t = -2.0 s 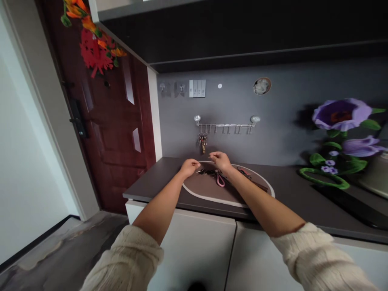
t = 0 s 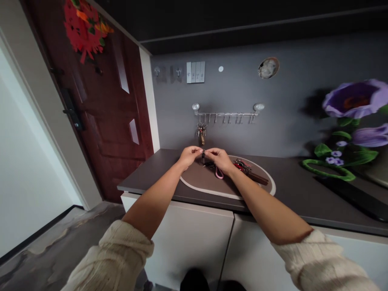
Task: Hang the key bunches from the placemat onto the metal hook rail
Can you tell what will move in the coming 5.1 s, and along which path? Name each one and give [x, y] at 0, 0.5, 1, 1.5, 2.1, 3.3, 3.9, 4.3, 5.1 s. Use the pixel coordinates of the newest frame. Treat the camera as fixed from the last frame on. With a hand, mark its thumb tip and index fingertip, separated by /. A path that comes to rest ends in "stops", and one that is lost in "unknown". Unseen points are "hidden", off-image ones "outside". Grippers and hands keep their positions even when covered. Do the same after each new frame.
small black-headed key bunch: [203, 157] [207, 153] [211, 134] [210, 128] stops
key bunch with black fob: [210, 166] [210, 166] [210, 166] [210, 166] [210, 166] [210, 166] [211, 160] [210, 157] [214, 154]
left hand: [203, 151]/[203, 151] [204, 151]/[204, 152] [204, 154]/[204, 156] [203, 154]/[204, 156] [203, 154]/[204, 156] [210, 162]/[211, 163] [209, 154]/[209, 156] [210, 152]/[210, 153] [212, 151]/[211, 151]
right hand: [206, 153]/[204, 154] [210, 148]/[210, 150] [214, 131]/[213, 132] [213, 123]/[212, 122] [214, 126]/[212, 127] [217, 158]/[215, 159] [214, 158]/[213, 159] [213, 154]/[212, 156] [216, 150]/[216, 152]

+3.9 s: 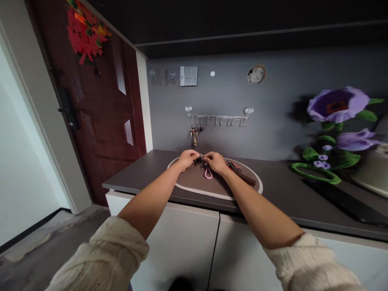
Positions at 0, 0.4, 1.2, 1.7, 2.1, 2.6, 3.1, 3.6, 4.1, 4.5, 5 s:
key bunch with black fob: [202, 161] [201, 158] [205, 154] [209, 135] [210, 128] [209, 129] stops
left hand: [200, 155]/[201, 156] [201, 152]/[201, 153] [202, 151]/[202, 152] [201, 153]/[201, 155] [202, 154]/[202, 156] [202, 154]/[202, 157] [203, 156]/[202, 158] [204, 161]/[203, 162] [210, 161]/[209, 164] [207, 164]/[208, 164] [207, 158]/[207, 157]
right hand: [205, 159]/[204, 160] [204, 155]/[202, 157] [206, 150]/[207, 152] [211, 132]/[211, 132] [212, 125]/[212, 125] unknown

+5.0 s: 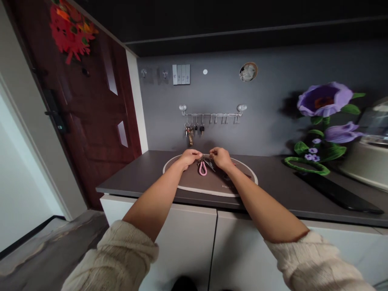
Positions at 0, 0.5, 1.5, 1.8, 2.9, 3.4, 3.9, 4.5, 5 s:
keys with pink loop strap: [202, 167] [200, 162] [199, 158] [200, 155] [207, 130] [207, 134] stops
left hand: [203, 156]/[202, 155] [201, 149]/[202, 148] [201, 144]/[201, 142] [203, 144]/[203, 142] [202, 144]/[204, 147] [202, 145]/[204, 147] [202, 146]/[203, 148] [202, 150]/[204, 153] [203, 153]/[204, 156]
right hand: [211, 154]/[209, 154] [208, 152]/[207, 151] [205, 146]/[204, 146] [208, 144]/[207, 146] [213, 125]/[212, 123] [212, 129]/[212, 127] [213, 131]/[213, 131] [213, 142]/[213, 141] [212, 160]/[212, 161]

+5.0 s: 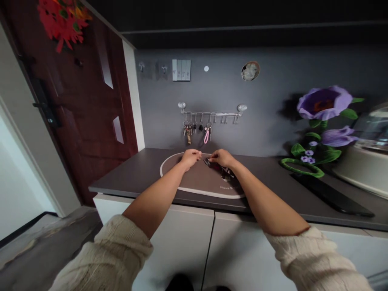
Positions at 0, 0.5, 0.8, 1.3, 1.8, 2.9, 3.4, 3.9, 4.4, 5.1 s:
silver keys on ring: [207, 162] [207, 163] [207, 161] [210, 157] [214, 148] [217, 126] [215, 129] stops
left hand: [201, 153]/[203, 156] [203, 155]/[203, 157] [202, 155]/[203, 157] [202, 155]/[204, 156] [206, 154]/[206, 156] [209, 155]/[208, 158] [208, 155]/[207, 159] [208, 156]/[208, 159] [209, 160]/[210, 160] [218, 164]/[217, 166]
right hand: [210, 160]/[210, 160] [209, 161]/[208, 162] [208, 160]/[208, 161] [210, 152]/[210, 154] [216, 144]/[216, 145] [219, 123]/[216, 123] [217, 126]/[215, 126] [221, 130]/[219, 131] [225, 146]/[224, 146] [224, 159]/[222, 160]

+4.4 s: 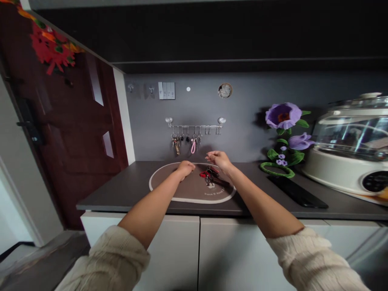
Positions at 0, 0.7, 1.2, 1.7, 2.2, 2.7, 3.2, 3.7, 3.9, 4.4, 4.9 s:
keys with red tag: [204, 175] [203, 175] [200, 171] [197, 167] [198, 164] [203, 165] [204, 158] [205, 147] [204, 144] stops
left hand: [195, 169]/[196, 169] [203, 172]/[202, 173] [199, 162]/[198, 164] [193, 161]/[193, 160] [193, 160]/[193, 159] [202, 163]/[201, 162] [200, 159]/[200, 161] stops
right hand: [208, 154]/[207, 155] [208, 166]/[206, 168] [208, 165]/[207, 166] [204, 167]/[205, 170] [205, 166]/[206, 167] [210, 159]/[210, 160] [207, 151]/[208, 153] [209, 139]/[209, 140] [209, 136]/[208, 137] stops

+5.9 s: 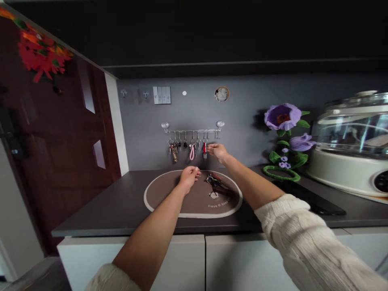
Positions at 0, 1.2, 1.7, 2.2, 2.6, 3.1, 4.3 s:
black keys with brown strap: [218, 185] [219, 188] [219, 185] [216, 179] [215, 178] [218, 173] [211, 147]
left hand: [198, 168]/[200, 171] [202, 175]/[203, 173] [202, 173]/[203, 172] stops
right hand: [208, 149]/[207, 146] [210, 179]/[212, 180] [209, 172]/[211, 173] [211, 166]/[213, 168] [213, 163]/[213, 166] [216, 157]/[216, 160] [212, 134]/[212, 138]

